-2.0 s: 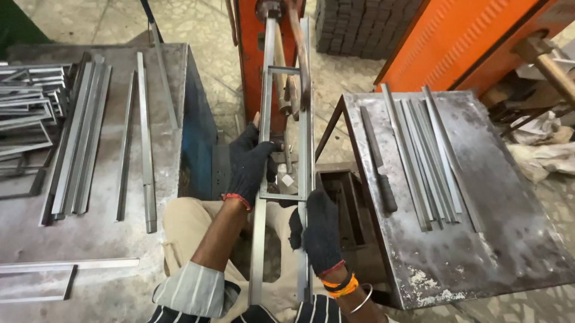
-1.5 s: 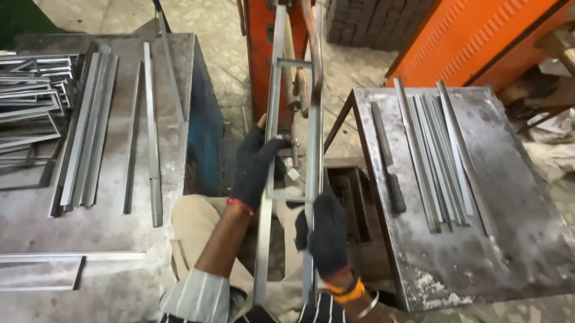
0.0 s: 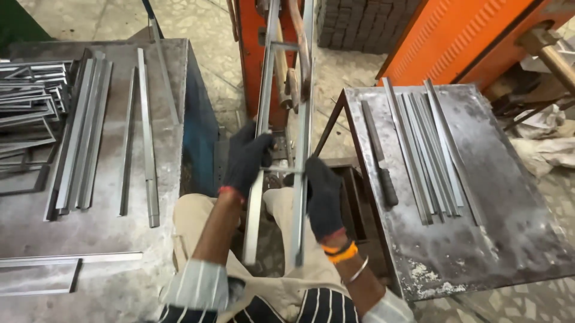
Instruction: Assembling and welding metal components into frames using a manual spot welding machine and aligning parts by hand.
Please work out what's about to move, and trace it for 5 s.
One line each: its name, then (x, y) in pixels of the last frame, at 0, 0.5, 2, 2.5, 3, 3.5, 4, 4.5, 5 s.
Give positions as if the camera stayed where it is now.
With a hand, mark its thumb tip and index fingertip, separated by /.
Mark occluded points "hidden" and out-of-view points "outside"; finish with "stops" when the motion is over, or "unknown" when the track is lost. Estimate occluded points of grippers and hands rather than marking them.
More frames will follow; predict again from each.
ladder-shaped metal frame: (283, 117) (287, 112) (276, 140) (274, 173) (235, 166) (47, 254) outside outside outside
flat metal gauge plate with rod: hidden hidden (305, 153) (300, 175) (275, 151) (181, 234) (139, 284) (164, 224) (216, 202)
left hand: (269, 134)/(272, 123) (273, 123)/(276, 110) (264, 154)/(268, 146) (255, 195)/(257, 177) (233, 170)/(235, 168) (113, 233)/(109, 229) outside outside (162, 185)/(147, 173)
right hand: (311, 174)/(307, 163) (317, 151)/(299, 159) (304, 194)/(294, 188) (291, 235)/(292, 218) (268, 178)/(266, 173) (195, 251)/(214, 250) (155, 292)/(169, 306) (176, 239)/(170, 238) (223, 219)/(219, 206)

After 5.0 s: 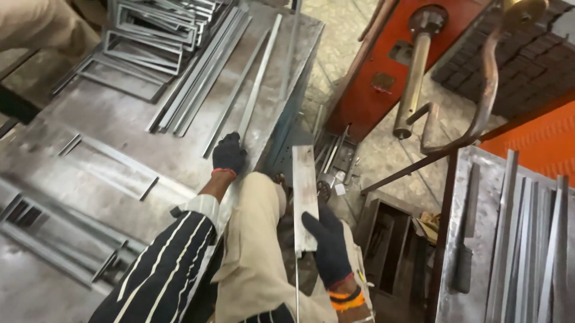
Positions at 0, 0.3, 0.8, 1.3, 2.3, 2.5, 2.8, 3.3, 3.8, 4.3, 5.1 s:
flat metal gauge plate with rod: (305, 197) (307, 209) (308, 202) (318, 169) (253, 181) (258, 186) (277, 185) (296, 181) (310, 169) (338, 176) hidden
long metal channel strip: (260, 81) (256, 80) (245, 160) (311, 141) (253, 199) (260, 206) (280, 208) (296, 202) (307, 192) (339, 198) (424, 214)
rectangular metal frame with long rail: (110, 164) (110, 164) (110, 164) (110, 164) (110, 164) (110, 164) (131, 171) (158, 190) (243, 108) (309, 166) (433, 187)
left hand: (245, 151)/(238, 135) (239, 141)/(229, 125) (233, 181)/(247, 180) (300, 178)/(302, 179) (233, 149)/(248, 160) (214, 154)/(217, 165) (182, 187)/(160, 182) (180, 185)/(185, 183) (233, 74)/(228, 52) (298, 125)/(298, 106) (387, 178)/(389, 142)
right hand: (307, 217)/(304, 202) (309, 225)/(306, 210) (310, 220)/(305, 212) (313, 189)/(322, 182) (274, 217)/(254, 224) (285, 203)/(258, 220) (300, 206)/(275, 227) (315, 204)/(290, 223) (324, 210)/(293, 222) (342, 223)/(328, 229) (405, 245)/(371, 246)

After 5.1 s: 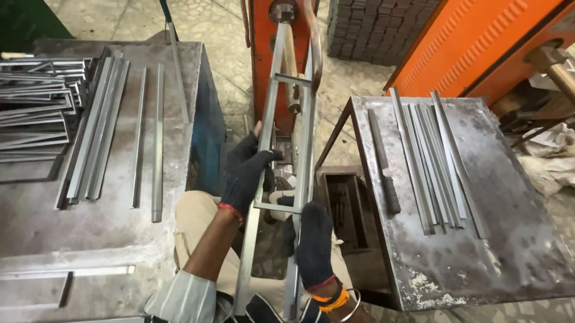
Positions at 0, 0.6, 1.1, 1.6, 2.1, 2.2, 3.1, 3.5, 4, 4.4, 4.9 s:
flat metal gauge plate with rod: hidden hidden hidden hidden hidden hidden (307, 179) (293, 177) (197, 259) (169, 275) (208, 247)
long metal channel strip: (304, 170) (317, 156) (318, 115) (317, 101) (320, 95) (322, 91) (306, 187) (289, 183) (88, 263) outside outside
rectangular metal frame with long rail: (280, 145) (296, 132) (298, 96) (296, 84) (302, 79) (303, 78) (283, 171) (266, 166) (40, 276) outside outside
left hand: (272, 153)/(265, 122) (282, 150)/(275, 119) (284, 132)/(286, 120) (286, 110)/(287, 98) (290, 103)/(293, 99) (291, 107)/(291, 105) (259, 203)/(262, 183) (253, 195)/(255, 176) (123, 254)/(116, 250) outside (68, 301)/(48, 303)
right hand: (310, 203)/(289, 218) (318, 200)/(298, 213) (324, 150)/(312, 142) (325, 128)/(311, 141) (325, 123)/(317, 137) (328, 121)/(316, 134) (293, 233)/(287, 217) (284, 207)/(278, 207) (225, 277)/(232, 273) (190, 285)/(211, 288) (219, 253)/(236, 271)

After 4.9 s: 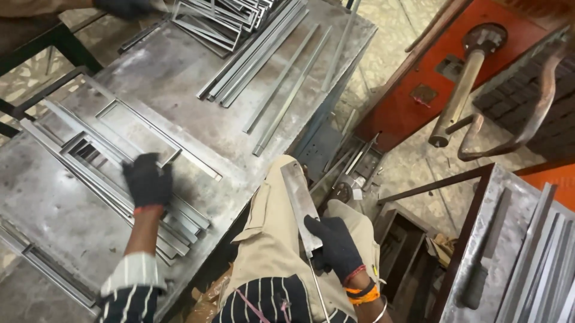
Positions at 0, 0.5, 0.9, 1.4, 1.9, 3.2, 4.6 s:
flat metal gauge plate with rod: (302, 206) (304, 203) (305, 204) (316, 188) (326, 187) (317, 192) (362, 123)
long metal channel strip: (281, 79) (281, 79) (281, 79) (281, 79) (286, 78) (287, 78) (355, 117)
left hand: (170, 165)/(159, 157) (172, 174)/(162, 175) (151, 185)/(144, 182) (240, 133)/(234, 126) (247, 127)/(244, 126) (251, 129)/(249, 127) (326, 184)/(330, 178)
right hand: (309, 218)/(312, 242) (311, 215)/(306, 237) (312, 216)/(309, 237) (318, 202)/(309, 206) (328, 203)/(322, 202) (321, 206)/(313, 211) (348, 146)/(360, 135)

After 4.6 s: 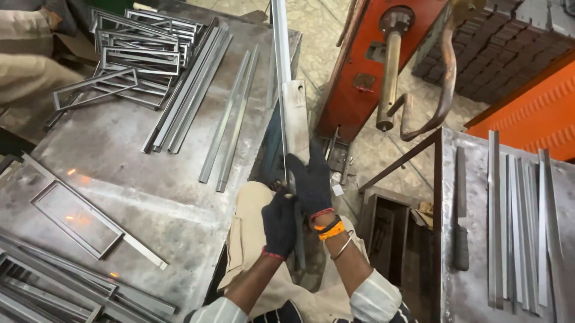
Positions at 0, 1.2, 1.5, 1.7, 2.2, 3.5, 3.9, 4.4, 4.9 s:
flat metal gauge plate with rod: (296, 130) (266, 189) (279, 183) (294, 180) (318, 165) hidden hidden hidden hidden
long metal channel strip: (289, 126) (268, 212) (280, 204) (295, 201) (321, 184) (423, 175) (420, 196) (423, 148) (422, 110)
rectangular metal frame with long rail: (79, 217) (98, 211) (149, 208) (157, 209) (272, 138) (396, 142) (388, 164) (409, 122) (416, 83)
left hand: (287, 196)/(289, 189) (153, 209)/(124, 215) (171, 195)/(173, 191) (180, 197)/(183, 195) (263, 103)/(261, 83) (374, 151)/(374, 119) (368, 179)/(372, 147) (383, 122)/(382, 130) (392, 86)/(394, 89)
right hand: (290, 156)/(298, 142) (292, 212)/(269, 231) (303, 209)/(277, 229) (314, 208)/(287, 225) (329, 208)/(301, 217) (405, 206)/(380, 218) (392, 236)/(372, 251) (416, 180)/(403, 168) (425, 130)/(411, 131)

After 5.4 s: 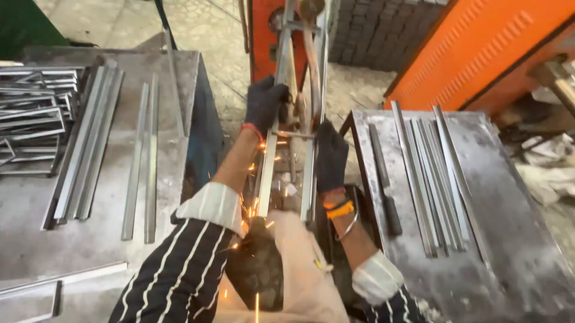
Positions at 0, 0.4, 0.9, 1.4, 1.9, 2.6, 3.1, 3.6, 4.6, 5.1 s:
flat metal gauge plate with rod: hidden hidden hidden hidden (292, 200) (211, 230) (187, 260) (196, 250) (214, 238) (215, 239)
long metal channel strip: (315, 103) (310, 203) (305, 233) (309, 244) (295, 218) (117, 224) outside outside outside outside
rectangular metal frame with long rail: (293, 83) (285, 175) (278, 194) (281, 200) (268, 185) (90, 227) outside outside outside outside
long metal channel strip: (136, 161) (136, 161) (136, 161) (136, 161) (136, 161) (136, 161) (136, 161) (136, 161) (120, 146) (117, 223)
left hand: (285, 89)/(287, 97) (271, 178)/(277, 179) (263, 192)/(269, 190) (263, 194)/(265, 199) (246, 175)/(248, 176) (109, 213)/(107, 219) outside outside (131, 213)/(127, 209) (139, 238)/(151, 228)
right hand: (325, 126)/(316, 141) (306, 232)/(299, 218) (296, 247)/(289, 227) (295, 250)/(288, 233) (286, 221)/(280, 208) (227, 248)/(233, 252) (195, 272)/(192, 272) (200, 265)/(199, 265) (219, 253)/(215, 252) (220, 256)/(217, 249)

